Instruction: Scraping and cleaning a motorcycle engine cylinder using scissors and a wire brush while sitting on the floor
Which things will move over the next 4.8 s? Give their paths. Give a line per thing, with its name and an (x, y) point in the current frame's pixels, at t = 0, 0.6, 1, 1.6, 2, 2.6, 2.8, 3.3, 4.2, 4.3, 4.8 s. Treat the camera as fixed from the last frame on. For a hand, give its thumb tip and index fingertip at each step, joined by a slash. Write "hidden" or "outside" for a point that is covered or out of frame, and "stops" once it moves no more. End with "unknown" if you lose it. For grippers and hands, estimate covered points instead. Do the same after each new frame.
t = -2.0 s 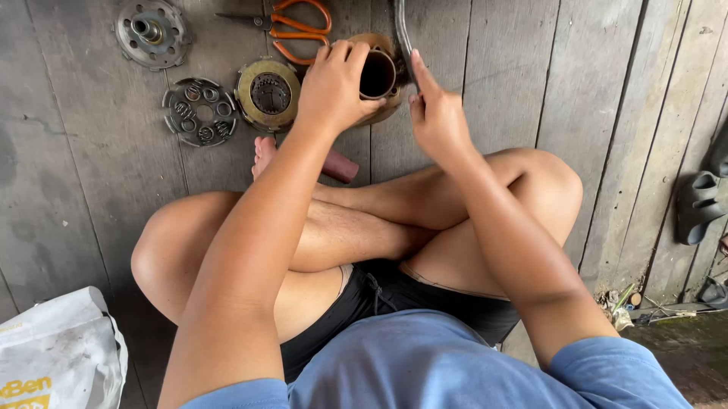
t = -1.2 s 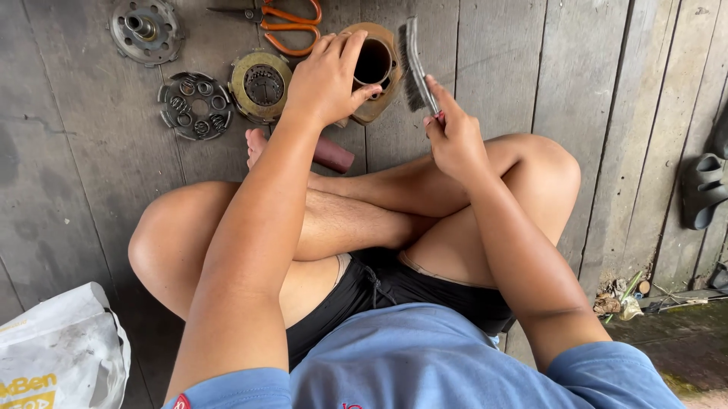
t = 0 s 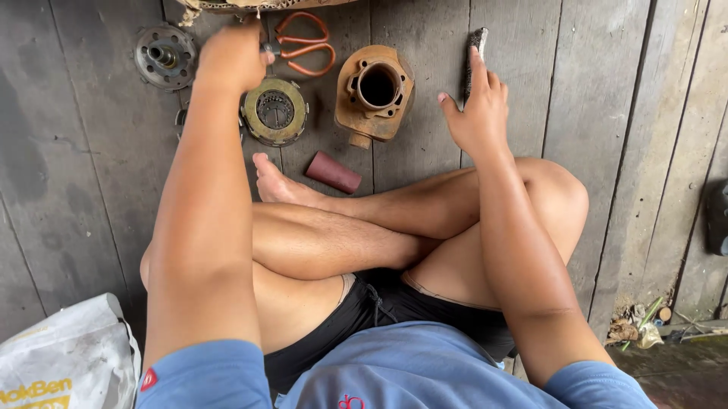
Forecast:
orange-handled scissors: (287, 47) (377, 140) (424, 142) (451, 115) (440, 120) (438, 124) (436, 120) (440, 127) (432, 129) (434, 131) (425, 132)
red-handled wire brush: (474, 70) (474, 93) stops
left hand: (266, 58)/(253, 38) (341, 144)/(333, 138) (373, 135)/(374, 128) (377, 112)/(365, 53) (372, 112)/(368, 52) (368, 109)/(367, 51) (370, 106)/(368, 51) (371, 111)/(368, 50) (371, 108)/(374, 54) stops
right hand: (448, 101)/(478, 54) (424, 143)/(421, 120) (421, 162)/(420, 121) (458, 132)/(441, 102) (441, 130)/(429, 108) (438, 133)/(427, 110) (440, 128)/(431, 102) (445, 140)/(432, 113) (435, 141)/(424, 116) (436, 144)/(425, 117) (430, 143)/(420, 115)

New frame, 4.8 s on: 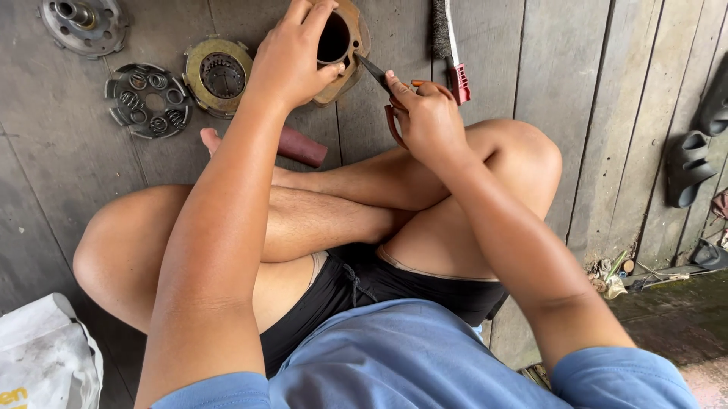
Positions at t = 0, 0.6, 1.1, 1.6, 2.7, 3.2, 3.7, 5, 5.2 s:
rusty engine cylinder: (337, 48) (338, 42) (335, 44) (334, 36) (331, 36) (333, 35) (332, 38) (335, 30) (337, 34)
orange-handled scissors: (396, 94) (399, 102) (398, 98) (385, 105) (398, 94) (394, 103) (399, 97) (397, 93) (408, 95)
left hand: (333, 66)/(331, 1) (333, 62)/outside (334, 67)/outside (341, 50)/outside (343, 39)/outside (345, 35)/outside (346, 45)/outside (344, 48)/outside (344, 46)/outside
right hand: (402, 107)/(389, 75) (401, 114)/(390, 80) (398, 115)/(392, 82) (393, 123)/(382, 89) (400, 109)/(389, 72) (398, 115)/(388, 79) (404, 115)/(393, 77) (404, 113)/(393, 80) (414, 110)/(406, 73)

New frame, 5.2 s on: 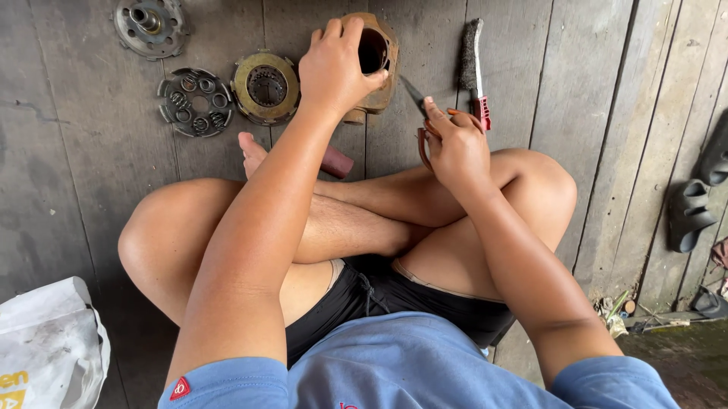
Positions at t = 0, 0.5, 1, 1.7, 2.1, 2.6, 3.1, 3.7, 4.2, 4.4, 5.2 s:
rusty engine cylinder: (371, 59) (371, 67) (369, 68) (361, 67) (355, 81) (355, 78) (356, 78) (362, 82) (358, 84) (360, 82) (348, 85)
orange-handled scissors: (430, 118) (428, 113) (400, 117) (420, 106) (417, 121) (415, 126) (409, 125) (410, 107) (397, 107) (395, 126) (399, 133)
left hand: (375, 70)/(355, 26) (370, 79)/(355, 30) (381, 75)/(355, 32) (382, 99)/(350, 22) (344, 108)/(353, 49) (346, 104)/(347, 44) (349, 108)/(351, 45) (356, 94)/(347, 42) (353, 105)/(346, 49) (351, 103)/(343, 45) (340, 111)/(347, 15)
right hand: (434, 132)/(430, 98) (431, 132)/(428, 92) (396, 124)/(398, 91) (431, 122)/(414, 81) (420, 134)/(402, 114) (420, 141)/(407, 104) (411, 140)/(403, 109) (412, 121)/(416, 84) (404, 127)/(398, 89) (399, 133)/(397, 96) (400, 140)/(400, 100)

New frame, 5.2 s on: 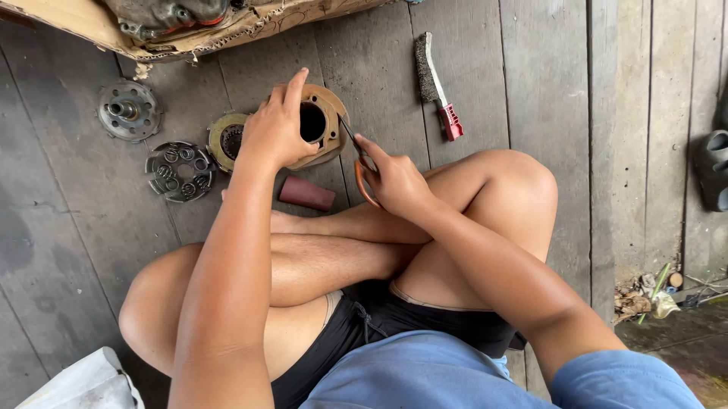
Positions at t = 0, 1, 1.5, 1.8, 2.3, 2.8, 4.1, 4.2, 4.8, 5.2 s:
orange-handled scissors: (364, 161) (380, 149) (384, 139) (384, 144) (387, 131) (387, 131) (383, 115) (388, 135) stops
left hand: (309, 149)/(297, 64) (319, 150)/(305, 87) (321, 156)/(308, 97) (313, 160)/(311, 103) (312, 163)/(313, 102) (317, 144)/(299, 99) (307, 145)/(294, 93) (306, 147)/(297, 94) stops
right hand: (366, 168)/(360, 131) (382, 160)/(364, 138) (387, 148)/(369, 127) (387, 150)/(369, 133) (391, 140)/(374, 120) (388, 137)/(373, 116) (389, 129)/(371, 113) (387, 139)/(372, 122) stops

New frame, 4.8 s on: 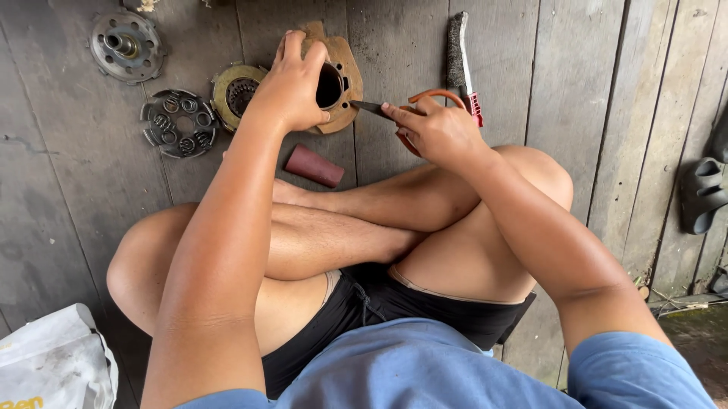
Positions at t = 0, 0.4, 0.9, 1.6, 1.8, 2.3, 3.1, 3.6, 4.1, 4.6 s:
orange-handled scissors: (404, 116) (404, 112) (404, 106) (409, 120) (408, 115) (406, 117) (406, 108) (417, 100) (422, 113) (404, 105)
right hand: (402, 128)/(387, 104) (406, 124)/(390, 101) (410, 115)/(391, 99) (408, 129)/(393, 111) (410, 119)/(396, 99) (405, 126)/(390, 107) (407, 121)/(391, 103) (414, 113)/(402, 90) (418, 123)/(412, 99) (396, 112)/(391, 84)

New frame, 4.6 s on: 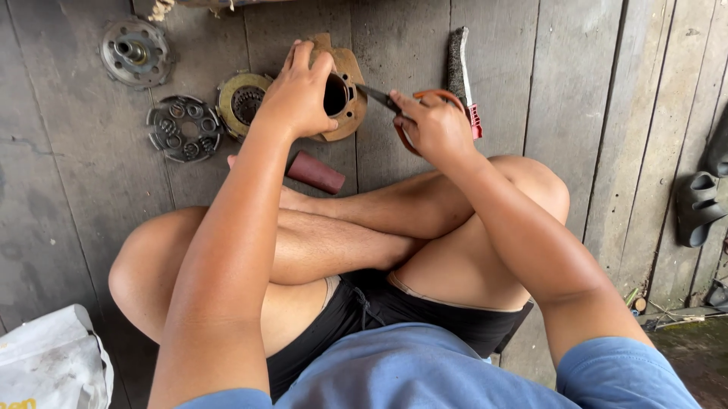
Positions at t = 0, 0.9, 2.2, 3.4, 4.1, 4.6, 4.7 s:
rusty engine cylinder: (334, 92) (340, 88) (344, 88) (339, 87) (345, 82) stops
orange-handled scissors: (406, 111) (402, 124) (408, 123) (413, 106) (415, 127) stops
red-handled wire brush: (463, 83) (463, 83) (463, 83) (463, 83) (463, 83) (464, 80) (448, 83)
left hand: (325, 125)/(323, 71) (330, 128)/(329, 65) (331, 128)/(334, 69) (327, 120)/(331, 54) (338, 113)/(328, 53) (356, 123)/(333, 49) (365, 115)/(336, 50)
right hand: (398, 118)/(394, 90) (401, 132)/(392, 111) (400, 130)/(399, 102) (403, 108)/(402, 81) (437, 117)/(427, 99) (465, 117)/(469, 115) (461, 130)/(464, 122)

